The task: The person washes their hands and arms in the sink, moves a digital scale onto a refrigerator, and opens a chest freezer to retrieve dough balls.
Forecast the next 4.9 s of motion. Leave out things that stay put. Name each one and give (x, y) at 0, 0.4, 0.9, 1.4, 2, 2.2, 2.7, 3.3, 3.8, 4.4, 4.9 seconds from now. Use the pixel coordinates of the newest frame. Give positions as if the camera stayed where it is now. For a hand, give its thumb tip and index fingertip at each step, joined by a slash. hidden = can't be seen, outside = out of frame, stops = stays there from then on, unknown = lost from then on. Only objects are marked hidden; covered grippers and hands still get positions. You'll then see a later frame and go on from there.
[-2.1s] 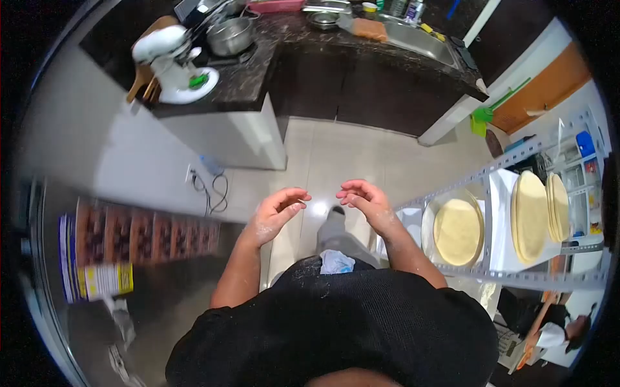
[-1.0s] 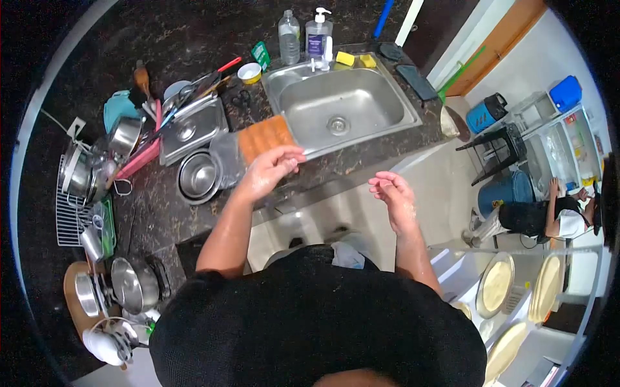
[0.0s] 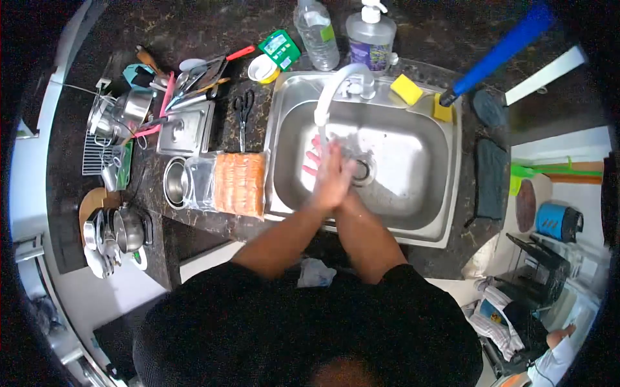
left hand: (336, 132)/(333, 121) (317, 131)/(321, 125) (321, 137)/(324, 132) (320, 138)/(324, 132) (366, 201)/(362, 167) (354, 170)/(343, 143) (349, 150)/(342, 135) (355, 169)/(356, 163) (338, 163)/(338, 158) (357, 190)/(364, 186) (346, 165)/(346, 162)
right hand: (336, 142)/(323, 138) (342, 150)/(321, 141) (332, 139)/(313, 134) (331, 139)/(313, 136) (323, 126)/(326, 122) (316, 138)/(320, 131) (317, 147)/(322, 140) (323, 136)/(330, 130) (333, 132)/(333, 121) (329, 134)/(330, 130) (335, 134)/(335, 130)

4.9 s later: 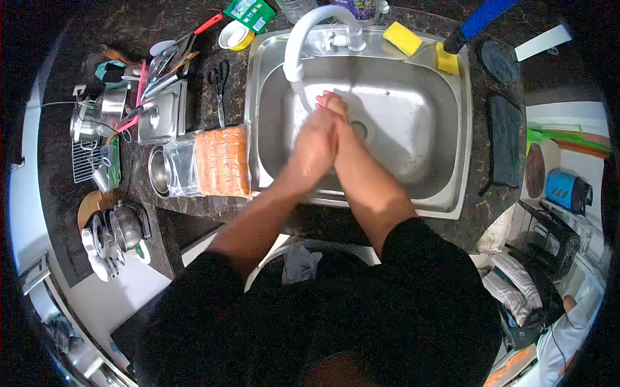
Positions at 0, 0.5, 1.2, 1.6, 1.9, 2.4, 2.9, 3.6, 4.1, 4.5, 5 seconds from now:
left hand: (337, 128)/(337, 124) (337, 146)/(335, 141) (324, 101)/(320, 101) (341, 95)/(336, 92) (342, 75)/(342, 75) (340, 81)/(342, 83) (359, 84)/(364, 88) (342, 95)/(355, 86) (361, 105)/(374, 101) (386, 123)/(392, 119) (393, 110)/(397, 102)
right hand: (324, 95)/(325, 91) (302, 118)/(307, 106) (306, 105)/(312, 100) (326, 110)/(323, 102) (323, 107)/(320, 102) (286, 146)/(286, 145) (275, 133)/(274, 126) (328, 111)/(328, 108) (330, 108)/(326, 105) (343, 123)/(342, 119) (329, 115)/(339, 112)

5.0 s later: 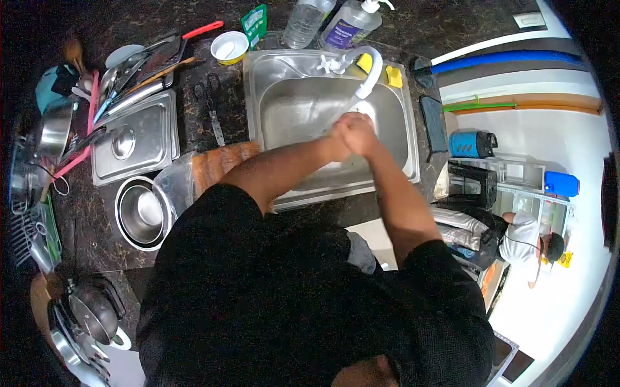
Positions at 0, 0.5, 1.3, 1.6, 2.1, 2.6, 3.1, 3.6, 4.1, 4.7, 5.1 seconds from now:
left hand: (358, 118)/(357, 111) (350, 117)/(348, 118) (340, 109)/(339, 103) (329, 104)/(326, 99) (340, 126)/(334, 109) (331, 126)/(329, 110) (358, 140)/(356, 125) (362, 145)/(365, 131) (340, 112)/(340, 107) (320, 99)/(325, 101) (331, 95)/(326, 90)
right hand: (335, 125)/(335, 122) (300, 139)/(293, 129) (344, 115)/(343, 115) (326, 127)/(326, 124) (329, 130)/(329, 129) (326, 134)/(322, 132) (320, 136)/(314, 134) (287, 154)/(285, 155) (319, 121)/(312, 114) (329, 130)/(327, 117) (340, 119)/(324, 114)

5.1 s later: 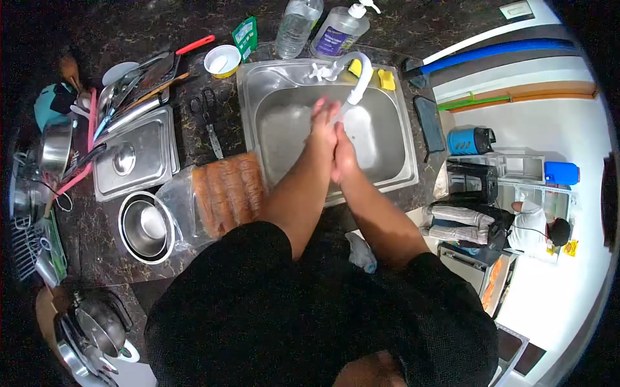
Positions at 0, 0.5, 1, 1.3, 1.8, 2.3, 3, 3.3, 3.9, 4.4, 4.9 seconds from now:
left hand: (324, 103)/(320, 97) (322, 100)/(311, 94) (325, 115)/(309, 105) (319, 107)/(319, 104) (345, 115)/(352, 113) (340, 119)/(340, 114) (354, 136)/(340, 134) (351, 135)/(337, 131) (352, 137)/(340, 127) (352, 137)/(343, 127) (349, 142)/(339, 131)
right hand: (334, 126)/(319, 121) (325, 152)/(318, 140) (330, 152)/(329, 137) (334, 138)/(334, 123) (342, 106)/(340, 104) (345, 102)/(343, 101) (339, 108)/(339, 109) (339, 107)/(338, 108) (339, 112)/(342, 111) stops

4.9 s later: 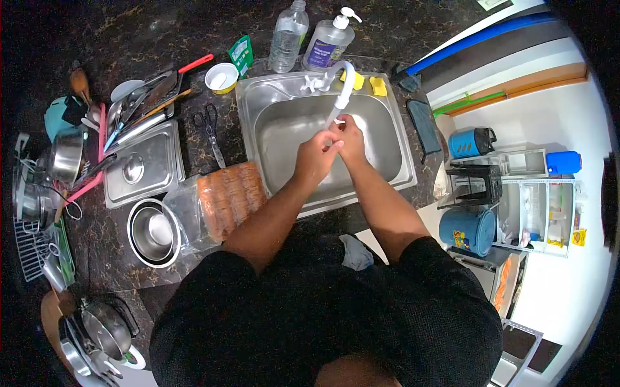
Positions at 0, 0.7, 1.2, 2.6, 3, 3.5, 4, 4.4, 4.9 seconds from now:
left hand: (342, 146)/(332, 137) (326, 142)/(326, 122) (326, 155)/(331, 135) (337, 143)/(336, 140) (326, 135)/(323, 135) (331, 141)/(327, 139) (317, 129)/(317, 125) (356, 137)/(333, 118) (361, 138)/(351, 127)
right hand: (330, 121)/(340, 119) (323, 139)/(325, 132) (321, 144)/(323, 136) (317, 145)/(311, 135) (306, 150)/(300, 138) (313, 153)/(309, 144) (308, 130)/(309, 125) (319, 111)/(319, 109) (357, 104)/(349, 104)

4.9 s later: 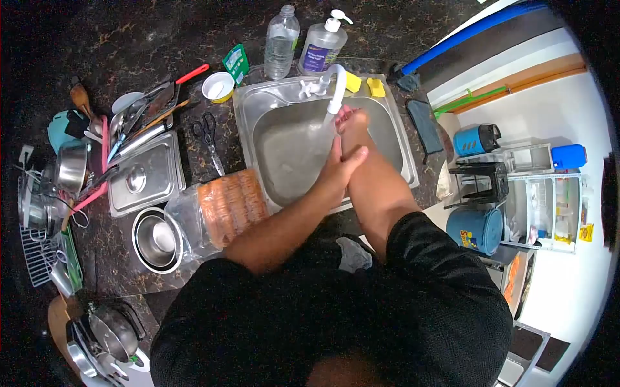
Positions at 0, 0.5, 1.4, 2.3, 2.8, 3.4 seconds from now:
left hand: (356, 141)/(347, 131) (333, 136)/(341, 138) (335, 147)/(339, 146) (324, 126)/(348, 133) (323, 123)/(321, 119) (334, 164)/(340, 159)
right hand: (355, 107)/(347, 107) (356, 100)/(348, 98) (352, 102)/(346, 101) (327, 92)/(320, 96) (322, 132)/(321, 128) (300, 155)/(306, 153)

